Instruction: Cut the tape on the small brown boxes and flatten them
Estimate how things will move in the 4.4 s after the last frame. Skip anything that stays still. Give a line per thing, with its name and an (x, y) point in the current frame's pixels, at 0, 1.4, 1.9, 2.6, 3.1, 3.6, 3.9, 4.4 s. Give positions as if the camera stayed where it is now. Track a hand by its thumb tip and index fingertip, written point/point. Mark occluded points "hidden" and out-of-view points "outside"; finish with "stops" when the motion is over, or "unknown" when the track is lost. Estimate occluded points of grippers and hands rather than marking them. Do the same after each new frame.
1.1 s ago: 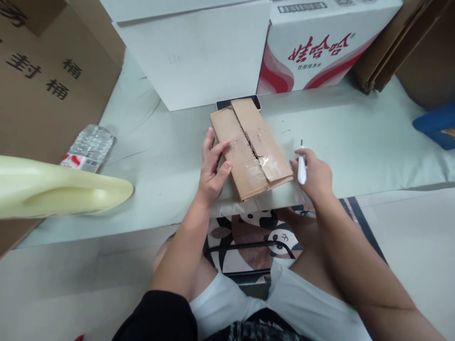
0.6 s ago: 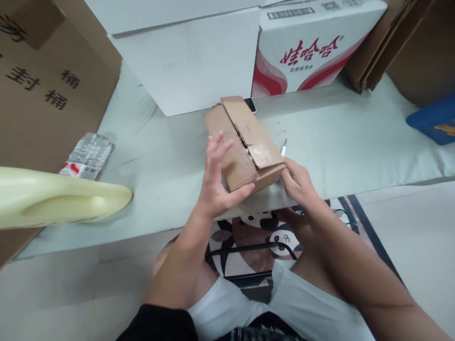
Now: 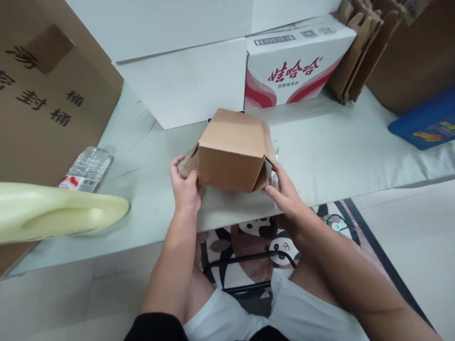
small brown cardboard box: (232, 152) (229, 180) (223, 179) (218, 155) outside (403, 47) (385, 65) (385, 65)
left hand: (199, 167)/(185, 158) (195, 173)/(188, 175) (177, 167)/(174, 172) (161, 162)/(169, 160) (159, 166)/(166, 163) (175, 159)/(180, 157) (183, 159)/(188, 159) (221, 183)/(224, 179)
right hand: (263, 187)/(262, 161) (285, 167)/(269, 165) (285, 169)/(274, 176) (280, 178)/(273, 182) outside (393, 65)/(400, 68) (355, 111)/(358, 105) (238, 340)/(234, 337)

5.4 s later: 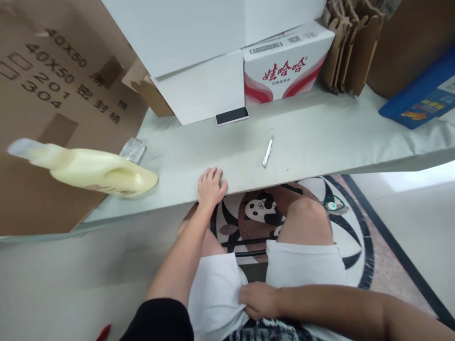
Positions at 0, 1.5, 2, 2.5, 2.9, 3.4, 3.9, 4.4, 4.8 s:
small brown cardboard box: (149, 91) (149, 91) (149, 91) (152, 99) (166, 130) (228, 145) (213, 158) (227, 148) (219, 154)
left hand: (222, 180)/(221, 170) (215, 177)/(215, 171) (160, 100)/(151, 97) (149, 99)/(147, 103) (161, 126)/(169, 126) (241, 180)/(243, 189) unknown
right hand: (244, 312)/(242, 307) (215, 246)/(216, 243) unknown

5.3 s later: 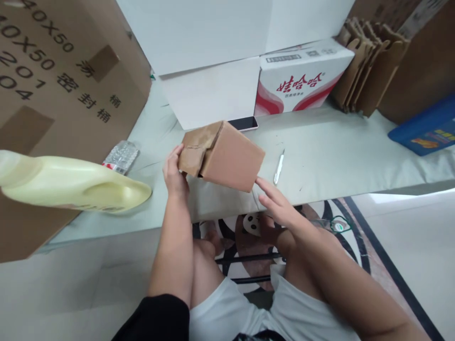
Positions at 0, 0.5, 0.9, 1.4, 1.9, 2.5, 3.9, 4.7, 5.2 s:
small brown cardboard box: (222, 156) (232, 155) (230, 152) (231, 153) (229, 150) (229, 150) (239, 149) (246, 148) (246, 146)
white utility knife: (279, 168) (279, 168) (279, 168) (280, 162) (293, 165) (274, 172) (278, 182) (288, 185) (297, 185)
left hand: (174, 152)/(184, 149) (215, 165)/(220, 173) (222, 164)/(226, 153) (222, 163)/(226, 153) (221, 162)/(232, 162) (223, 161)/(232, 165) (227, 156)/(227, 155) (248, 181)/(239, 146) (242, 176)/(236, 146)
right hand: (260, 192)/(248, 177) (250, 166)/(243, 153) (258, 161)/(251, 156) (279, 164)/(279, 153) (286, 154)/(276, 156) (255, 168)/(251, 164) (258, 174)/(252, 172) (266, 175)/(259, 174) (274, 174)/(266, 173)

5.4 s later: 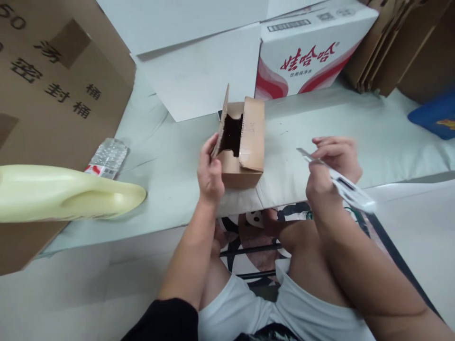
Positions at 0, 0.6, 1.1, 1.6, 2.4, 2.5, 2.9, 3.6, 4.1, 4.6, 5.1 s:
small brown cardboard box: (240, 140) (234, 188) (252, 190) (246, 180) (235, 164) (233, 162) (236, 153) (236, 181) hidden outside outside
white utility knife: (338, 182) (297, 154) stops
left hand: (215, 161)/(216, 138) (186, 150)/(193, 151) (199, 145)/(221, 154) unknown
right hand: (313, 163)/(309, 159) (290, 171)/(273, 155) (294, 158)/(276, 148) (298, 146)/(293, 132) (285, 154)/(283, 143) (302, 145)/(304, 138) (240, 190)/(241, 182) (299, 167)/(290, 168) outside unknown

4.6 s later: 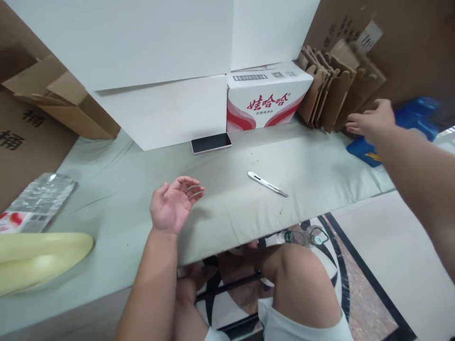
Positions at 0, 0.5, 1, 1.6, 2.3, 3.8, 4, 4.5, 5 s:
small brown cardboard box: (70, 104) (70, 104) (53, 114) (62, 146) (172, 212) (224, 182) (216, 189) (208, 197) (210, 196)
white utility knife: (267, 184) (267, 184) (267, 184) (267, 184) (267, 184) (267, 184) (267, 184) (263, 183) (291, 211)
left hand: (169, 181)/(188, 182) (149, 196)/(147, 208) (87, 197)/(105, 212) (52, 223)/(64, 240) (79, 201)/(114, 191) (202, 203)/(206, 213) (179, 190)/(179, 182) (194, 201)/(204, 189) (196, 201)/(206, 189)

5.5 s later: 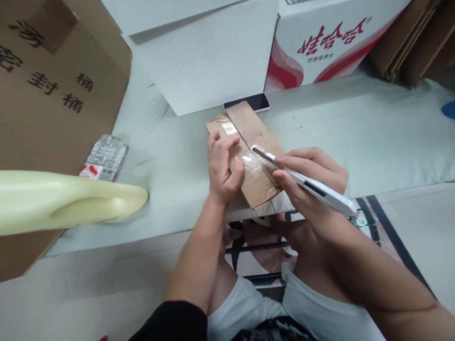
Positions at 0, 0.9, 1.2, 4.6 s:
small brown cardboard box: (247, 154) (249, 154) (234, 146) (227, 133)
white utility knife: (307, 183) (335, 164) (281, 148) hidden
left hand: (246, 163)/(242, 140) (237, 160)/(234, 139) (209, 146)/(201, 129) (147, 149)/(170, 135)
right hand: (271, 170)/(269, 167) (309, 155)/(302, 153) (288, 165)/(276, 147) (292, 157)/(282, 156)

